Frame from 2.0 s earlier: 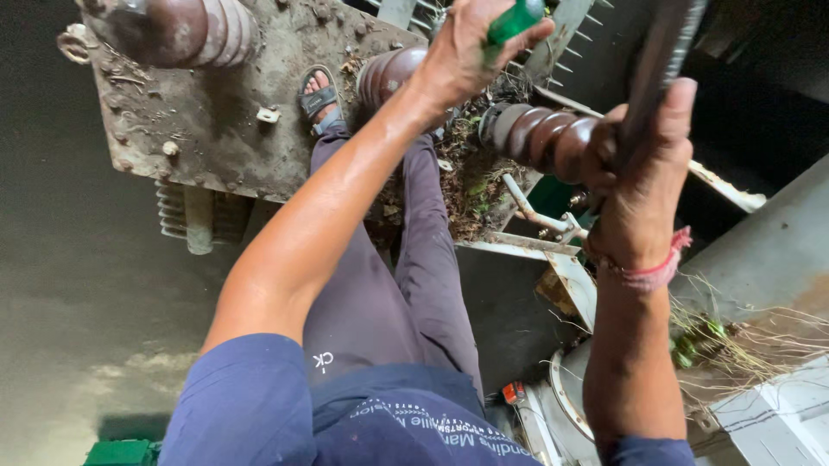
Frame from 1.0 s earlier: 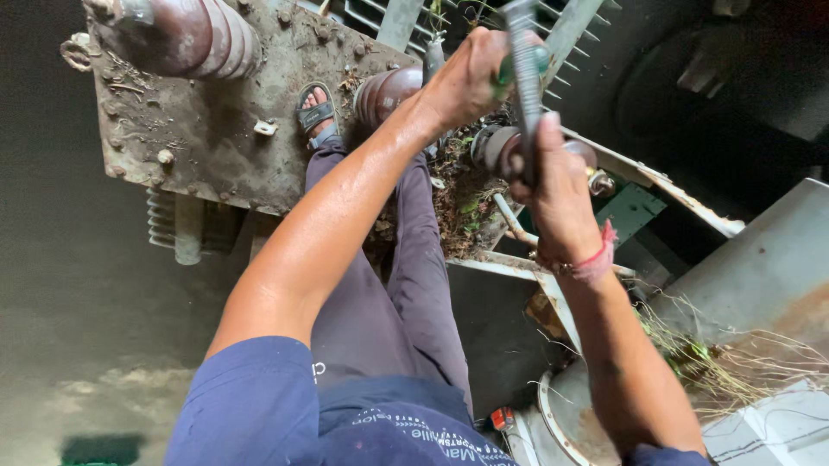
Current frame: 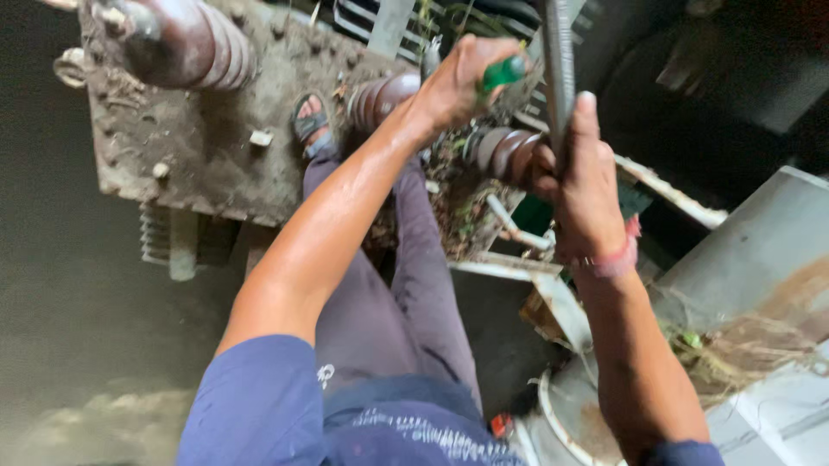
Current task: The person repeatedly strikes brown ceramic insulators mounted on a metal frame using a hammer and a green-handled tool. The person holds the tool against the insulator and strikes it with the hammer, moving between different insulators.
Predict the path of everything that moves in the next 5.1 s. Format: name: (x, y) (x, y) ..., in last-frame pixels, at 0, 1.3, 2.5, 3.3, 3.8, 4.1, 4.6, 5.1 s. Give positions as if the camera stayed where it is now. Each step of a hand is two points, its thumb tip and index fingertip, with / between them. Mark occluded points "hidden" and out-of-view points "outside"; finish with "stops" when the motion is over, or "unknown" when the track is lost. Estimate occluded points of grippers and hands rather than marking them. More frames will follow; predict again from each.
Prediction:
green-handled screwdriver: (501, 74) (501, 79) (500, 81) (496, 88) (497, 89) (496, 96) stops
steel bar with flattened head (hammer): (558, 75) hidden (541, 101) (547, 114) (573, 93) (589, 81) (626, 144) (670, 216)
left hand: (516, 63)/(518, 64) (506, 79)/(512, 72) (506, 79)/(521, 74) (512, 86)/(515, 87) (505, 88)/(516, 81) (501, 85)/(514, 72) (498, 92)/(513, 91) (499, 87)/(514, 92)
right hand: (618, 96)/(574, 154) outside/(720, 239) (609, 118)/(561, 167) (619, 132)/(562, 165) (804, 223)/(686, 208) (587, 150)/(545, 171) (717, 235)/(659, 231) (638, 180)/(587, 185)

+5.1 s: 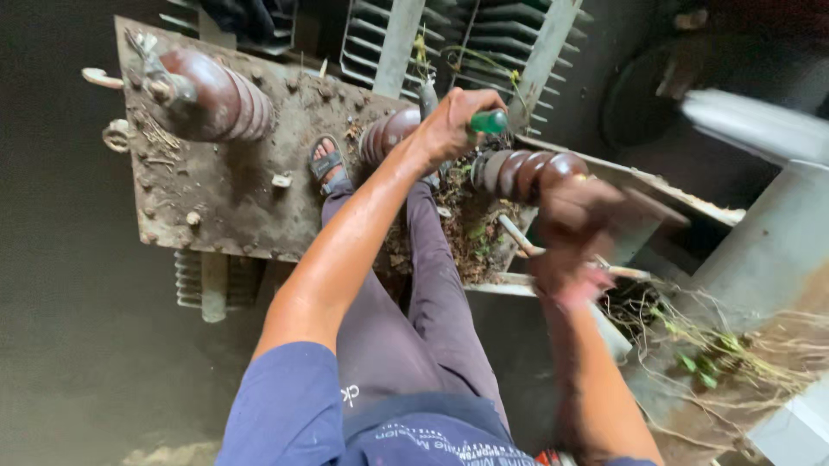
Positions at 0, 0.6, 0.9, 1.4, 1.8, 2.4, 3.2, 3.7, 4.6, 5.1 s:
green-handled screwdriver: (486, 123) (479, 125) (474, 127) (463, 139) (470, 139) hidden hidden (396, 124) (488, 129) (495, 116)
steel bar with flattened head (hammer): (641, 205) (731, 302) (631, 239) (542, 183) (484, 158) (475, 142) (483, 142) (488, 143) (491, 201) (483, 243)
left hand: (485, 113)/(499, 116) (477, 122)/(491, 118) (477, 123)/(491, 116) (484, 163)/(493, 126) (517, 136)/(484, 152) (474, 142)/(446, 160) (494, 143)/(473, 161) (360, 102)/(355, 146) (533, 120)/(492, 140) (536, 98)/(500, 128)
right hand: (606, 176)/(566, 187) (620, 207)/(591, 220) (650, 237)/(601, 241) (530, 196)/(510, 227) (457, 167)/(452, 178) (444, 131)/(438, 142) (452, 134)/(441, 159) (457, 133)/(443, 161) (465, 206)/(462, 224) (470, 254)/(463, 268)

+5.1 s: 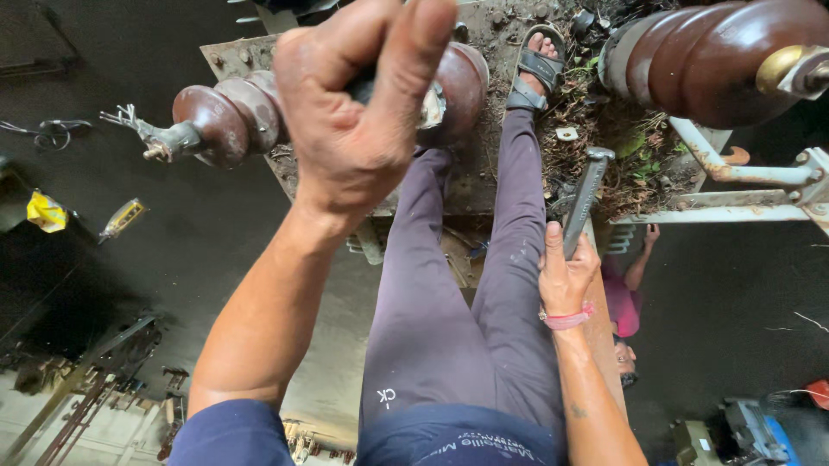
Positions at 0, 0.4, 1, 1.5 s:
green-handled screwdriver: (361, 89) (406, 41) (474, 32) (451, 53)
steel bar with flattened head (hammer): (583, 205) (584, 209) (632, 251) (803, 131)
left hand: (432, 5)/(413, 91) (476, 3)/(465, 13) (552, 18)/(478, 50) (500, 43)/(444, 69)
right hand: (556, 227)/(553, 244) (556, 232)/(551, 244) (643, 274)/(585, 272) (804, 255)/(633, 281)

